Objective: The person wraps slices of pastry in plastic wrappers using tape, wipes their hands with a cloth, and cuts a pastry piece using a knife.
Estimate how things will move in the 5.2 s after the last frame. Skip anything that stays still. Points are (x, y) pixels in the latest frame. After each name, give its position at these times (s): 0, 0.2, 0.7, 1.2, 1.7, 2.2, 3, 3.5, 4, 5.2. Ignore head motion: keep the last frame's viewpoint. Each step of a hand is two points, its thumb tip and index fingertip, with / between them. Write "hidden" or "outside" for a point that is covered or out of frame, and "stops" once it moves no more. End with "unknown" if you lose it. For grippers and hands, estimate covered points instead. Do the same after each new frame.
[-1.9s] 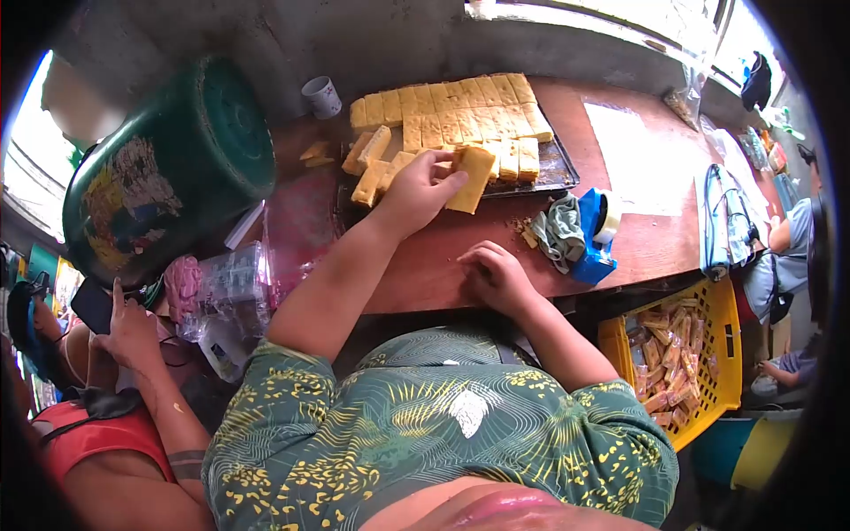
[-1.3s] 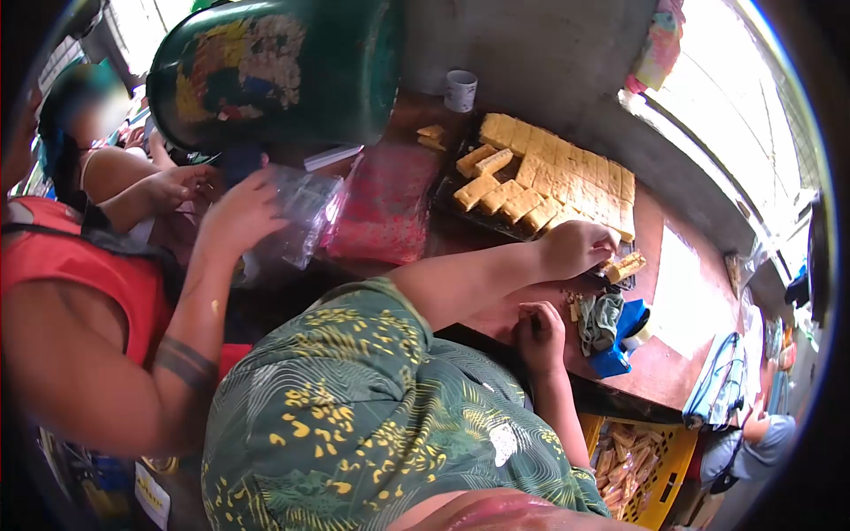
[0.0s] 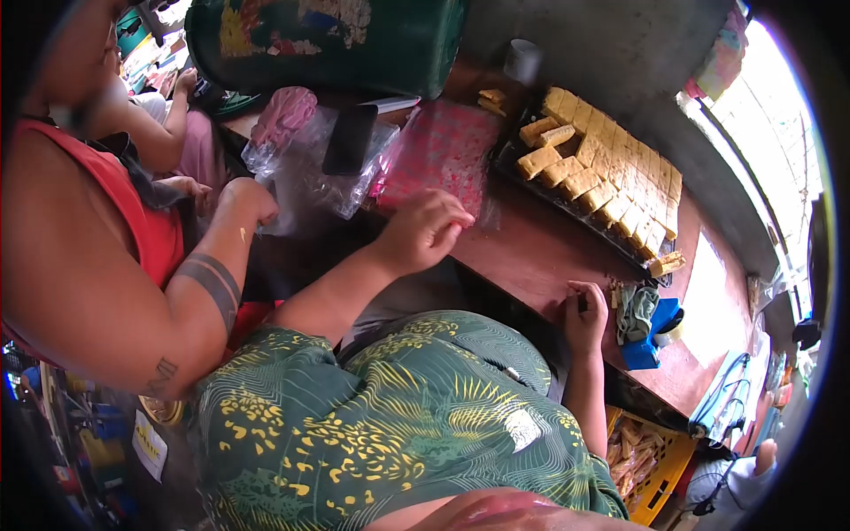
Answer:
left hand: (453, 225)/(467, 219) (377, 162)/(365, 135) (374, 135)/(341, 100) (377, 132)/(344, 102) (322, 142)/(319, 125) (327, 136)/(325, 113) (334, 138)/(332, 113) (345, 139)/(345, 108) (342, 140)/(340, 107) (331, 131)/(332, 106)

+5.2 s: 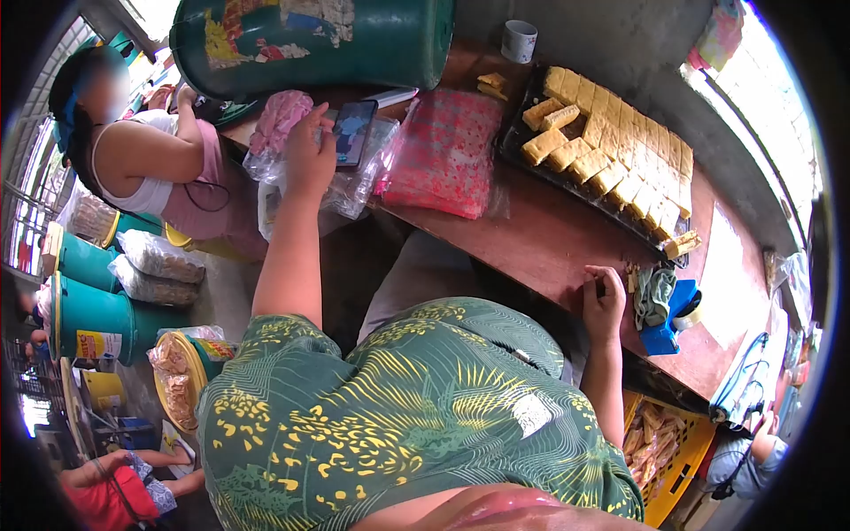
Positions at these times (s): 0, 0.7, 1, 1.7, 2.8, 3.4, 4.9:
yellow rectangular pastry slice: (545, 146) (545, 146) (545, 146) (545, 146) (545, 146) (545, 146) (561, 124)
left hand: (327, 133)/(326, 107) (402, 302)/(401, 282) (390, 284)/(384, 292) (354, 178)/(356, 145) (452, 150)/(435, 146) (462, 166)/(447, 161) (455, 157)/(449, 154)
right hand: (590, 276)/(589, 271) (585, 280)/(584, 272) (582, 279)/(583, 272) (581, 279)/(581, 272) (582, 280)/(582, 274) (665, 235)/(673, 225) (559, 138)/(559, 106)

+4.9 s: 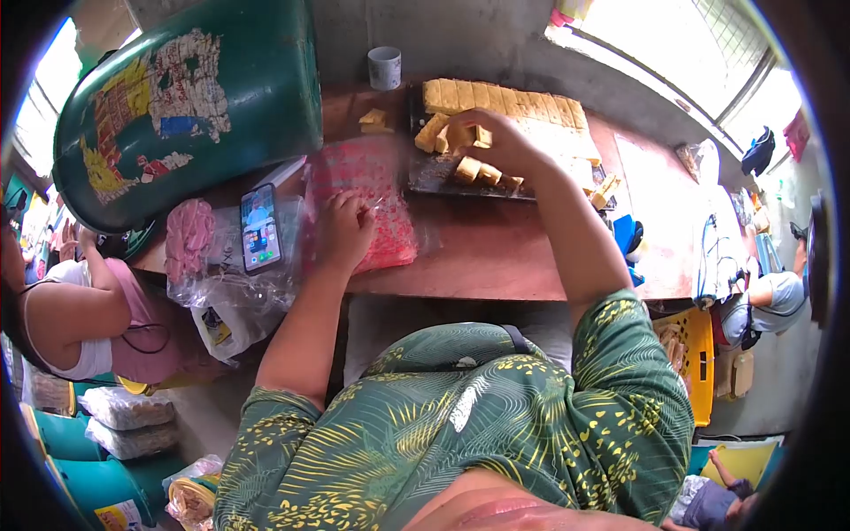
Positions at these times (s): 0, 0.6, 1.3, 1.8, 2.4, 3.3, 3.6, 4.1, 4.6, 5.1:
yellow rectangular pastry slice: (458, 138) (539, 168) (565, 229) (505, 256) (508, 264) (523, 278) (519, 276) (513, 274) stops
clear plastic wrapper with red print: (365, 206) (376, 206) (514, 272) (504, 268) (506, 269) (525, 274) (521, 277) (516, 270) (514, 277) (514, 277)
left hand: (368, 211)/(361, 210) (373, 210)/(362, 206) (514, 300)/(509, 249) (479, 291)/(459, 238) (495, 230)/(488, 215) (517, 275)/(539, 237) (506, 275)/(516, 244) (492, 265)/(497, 262) (479, 270)/(473, 262) (483, 273)/(480, 271)
right hand: (462, 153)/(451, 123) (545, 189)/(556, 154) (567, 254)/(592, 212) (513, 273)/(522, 232) (516, 319)/(514, 313) (528, 277)/(533, 265) (536, 276)/(544, 267) (537, 279)/(536, 275) (545, 278)/(549, 271) (546, 284)/(543, 283)

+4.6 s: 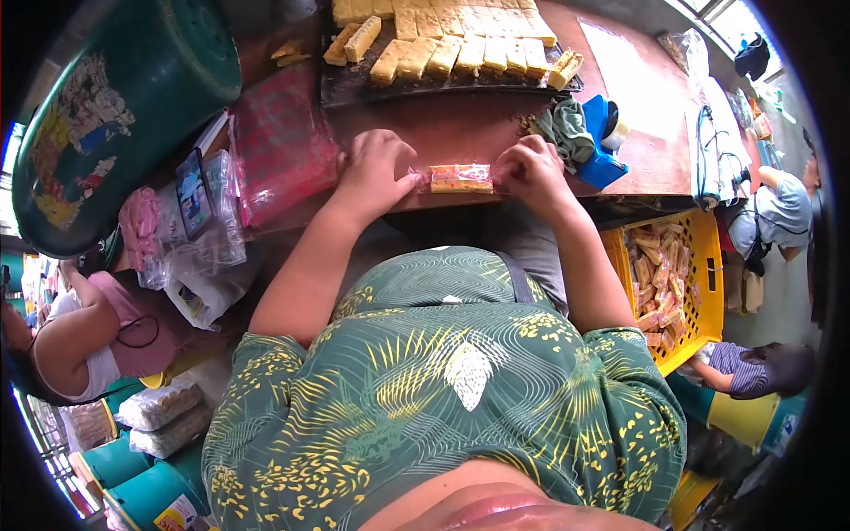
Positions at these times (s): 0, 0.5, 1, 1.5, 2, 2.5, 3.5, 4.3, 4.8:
yellow rectangular pastry slice: (461, 178) (460, 179) (469, 155) (462, 174) (462, 175) (463, 175) (469, 179) (471, 190) (479, 195)
clear plastic wrapper with red print: (461, 178) (460, 177) (470, 154) (464, 174) (464, 174) (464, 174) (472, 181) (470, 190) (479, 195)
left hand: (415, 176)/(408, 168) (421, 179)/(418, 177) (454, 162)/(455, 141) (462, 199)/(459, 146) (460, 198)/(459, 148) (465, 197)/(460, 150) (454, 187)/(451, 163) (457, 205)/(455, 181) (461, 213)/(460, 184)
right hand: (502, 174)/(505, 165) (502, 181)/(499, 180) (491, 183)/(498, 145) (563, 164)/(576, 138) (618, 143)/(609, 151) (614, 184)/(619, 196) (636, 157)/(635, 158) (486, 179)/(490, 185) (482, 204)/(506, 189)

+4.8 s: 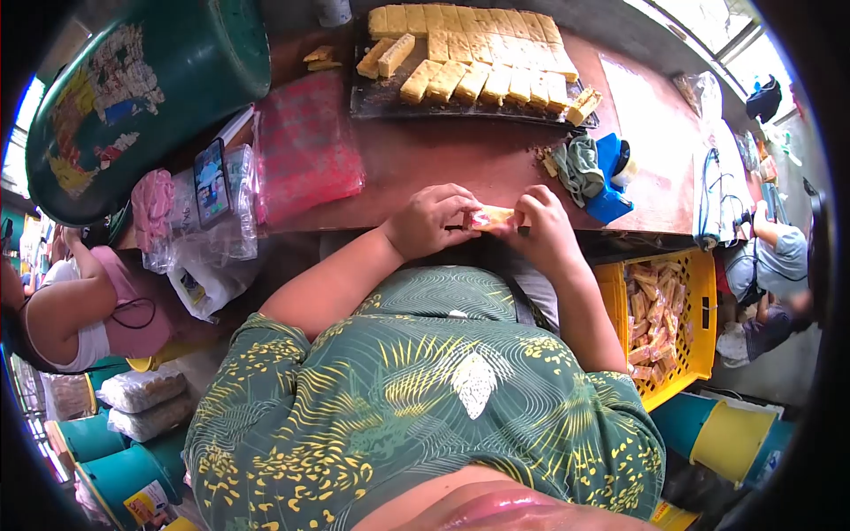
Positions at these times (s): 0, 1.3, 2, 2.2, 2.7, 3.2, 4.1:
yellow rectangular pastry slice: (420, 81) (402, 76) (549, 130) (474, 162) (458, 182) (467, 189) (467, 189)
clear plastic wrapper with red print: hidden (316, 142) (461, 184) (456, 189) (453, 184) (460, 170) (454, 174)
left hand: (474, 234)/(476, 207) (316, 144)/(307, 147) (464, 201)/(459, 164) (431, 211)/(414, 166) (432, 187)/(411, 143) (453, 137)/(443, 130) (417, 130)/(406, 128)
right hand: (494, 228)/(519, 217) (420, 87)/(398, 62) (560, 121)/(545, 112) (480, 183)/(476, 140) (456, 196)/(460, 154) (482, 188)/(484, 177) (478, 203)/(478, 197)

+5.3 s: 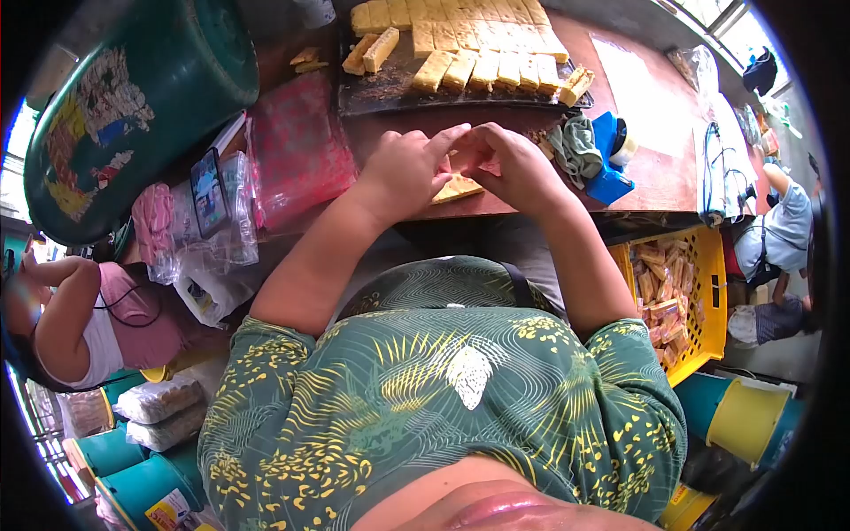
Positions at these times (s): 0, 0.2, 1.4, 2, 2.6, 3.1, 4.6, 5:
yellow rectangular pastry slice: (456, 189) (456, 182) (454, 176) (452, 181) (462, 155) (494, 183) (482, 184) (508, 205)
clear plastic wrapper with red print: (462, 166) (461, 179) (455, 179) (453, 189) (462, 160) (473, 191) (470, 184) (493, 206)
left hand: (450, 176)/(465, 125) (452, 181)/(465, 132) (416, 181)/(414, 174) (415, 206)/(418, 196) (443, 159)/(438, 145) (470, 221)/(474, 168) (469, 191)/(468, 151) (450, 161)/(456, 134)
right hand: (467, 174)/(470, 158) (473, 186)/(478, 174) (483, 183)/(490, 176) (490, 207)/(486, 199) (467, 218)/(488, 171) (477, 218)/(469, 201) (470, 204)/(475, 154) (492, 210)/(494, 167)

